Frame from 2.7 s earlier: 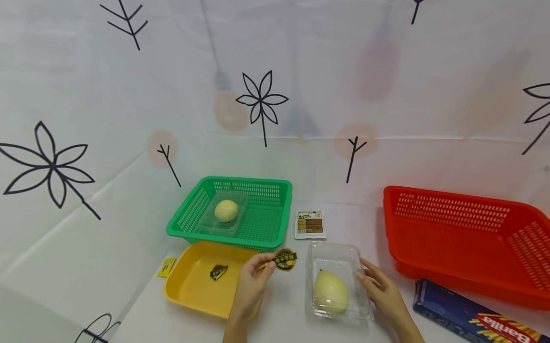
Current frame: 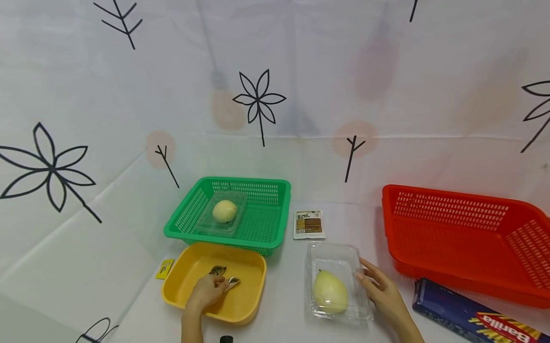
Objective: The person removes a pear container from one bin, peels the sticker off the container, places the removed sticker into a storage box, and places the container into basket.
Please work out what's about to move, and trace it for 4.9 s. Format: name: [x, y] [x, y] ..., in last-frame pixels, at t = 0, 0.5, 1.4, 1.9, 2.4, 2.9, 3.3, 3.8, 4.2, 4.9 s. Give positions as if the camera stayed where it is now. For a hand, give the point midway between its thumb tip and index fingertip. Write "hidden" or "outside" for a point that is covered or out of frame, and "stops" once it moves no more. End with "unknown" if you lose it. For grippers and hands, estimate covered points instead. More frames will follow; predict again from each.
clear plastic container with pear: [334, 282] [334, 282] [334, 282] [334, 282] [335, 282] [336, 285] [331, 262] [308, 231] [289, 215] [272, 200]
left hand: [234, 283] [235, 268] [310, 269] [326, 279] [325, 281] [323, 290] [312, 273] [286, 247] [266, 233] [252, 220]
right hand: [367, 267] [367, 267] [367, 267] [368, 267] [373, 285] [373, 300] [361, 286] [339, 257] [322, 237] [303, 221]

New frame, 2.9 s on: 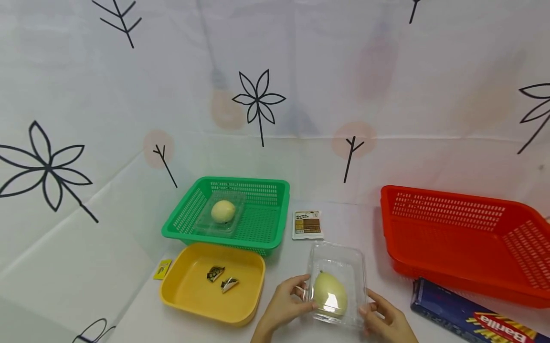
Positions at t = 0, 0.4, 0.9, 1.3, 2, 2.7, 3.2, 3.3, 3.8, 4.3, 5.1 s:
clear plastic container with pear: [335, 285] [330, 263] [308, 231] [288, 215] [271, 201] [260, 202] [256, 210] [255, 214] stops
left hand: [322, 291] [311, 273] [286, 248] [266, 233] [251, 220] [242, 213] [240, 217] [240, 217] [240, 216] [242, 215] [246, 218]
right hand: [371, 301] [360, 287] [338, 257] [321, 237] [302, 222] [288, 216] [284, 219] [283, 218] [283, 218] [283, 218] [287, 223]

